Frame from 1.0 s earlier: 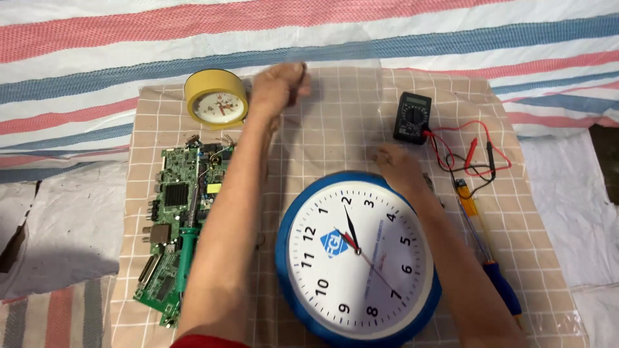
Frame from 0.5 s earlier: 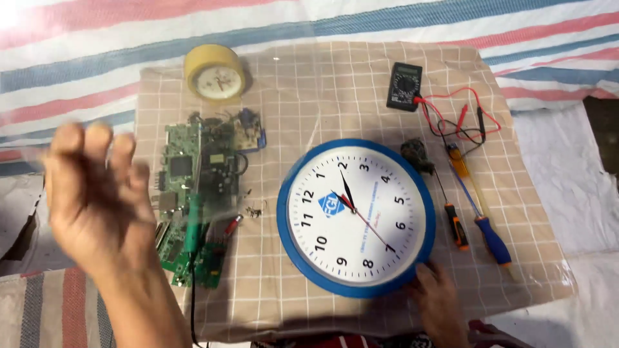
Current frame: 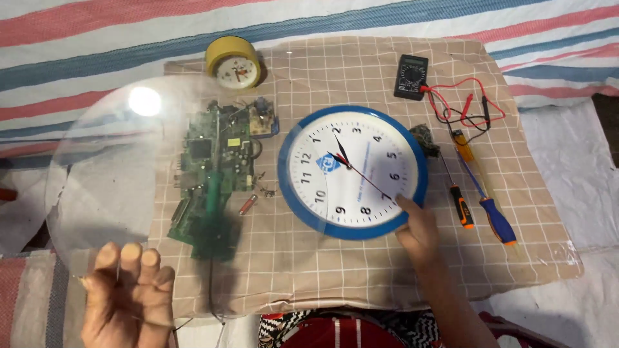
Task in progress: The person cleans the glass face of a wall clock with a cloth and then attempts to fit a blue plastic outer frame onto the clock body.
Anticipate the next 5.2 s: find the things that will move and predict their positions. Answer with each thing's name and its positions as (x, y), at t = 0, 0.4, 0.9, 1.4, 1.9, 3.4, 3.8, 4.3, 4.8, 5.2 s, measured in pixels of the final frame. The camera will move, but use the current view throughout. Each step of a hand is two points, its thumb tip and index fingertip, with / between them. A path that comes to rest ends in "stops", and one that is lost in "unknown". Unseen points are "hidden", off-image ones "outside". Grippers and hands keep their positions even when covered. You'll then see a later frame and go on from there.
clear round glass clock cover: (189, 195) (302, 246) (359, 253) (363, 245) (358, 246) (351, 234) stops
blue-rimmed wall clock: (352, 171) (339, 112) stops
small dark cloth: (424, 140) (424, 140) (419, 139) (347, 215) (333, 198) (325, 184) (356, 185) (372, 225) (338, 267) (334, 252)
left hand: (91, 276)/(113, 252) (212, 276)/(229, 258) (290, 249)/(297, 243) (303, 238)/(310, 236) (302, 238)/(307, 241) (272, 226)/(290, 216) (288, 230)/(289, 219) (282, 227)/(288, 217) stops
right hand: (395, 198)/(399, 187) (377, 132)/(382, 124) (425, 141)/(420, 139) (339, 227)/(336, 219) (320, 206)/(323, 206) (321, 192)/(318, 178) (350, 193)/(345, 183) (368, 233)/(363, 222) (334, 295)/(323, 286) (332, 273)/(324, 267)

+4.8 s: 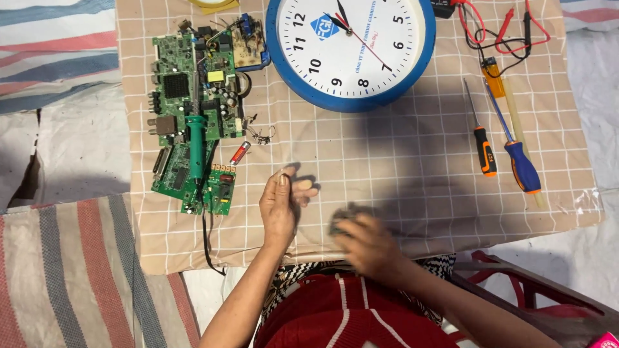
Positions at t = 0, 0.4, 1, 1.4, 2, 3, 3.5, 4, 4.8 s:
clear round glass clock cover: (361, 181) (361, 183) (359, 181) (356, 184) (357, 187) (385, 184) (355, 193) stops
small dark cloth: (346, 219) (343, 203) (315, 219) (420, 194) (413, 141) (409, 262) (378, 146) (376, 130) (323, 136)
left hand: (280, 177)/(291, 168) (282, 177)/(292, 167) (276, 178)/(290, 169) (280, 178)/(290, 171) (280, 175)/(292, 167) (332, 185)/(379, 154) (278, 198)/(296, 174) (282, 199)/(295, 176) (272, 193)/(296, 174)
right hand: (343, 249)/(331, 240) (341, 226)/(332, 220) (315, 241)/(304, 239) (414, 209)/(411, 208) (406, 153)/(407, 136) (396, 263)/(399, 245) (355, 174)/(347, 163) (364, 151)/(357, 131) (314, 141)/(301, 148)

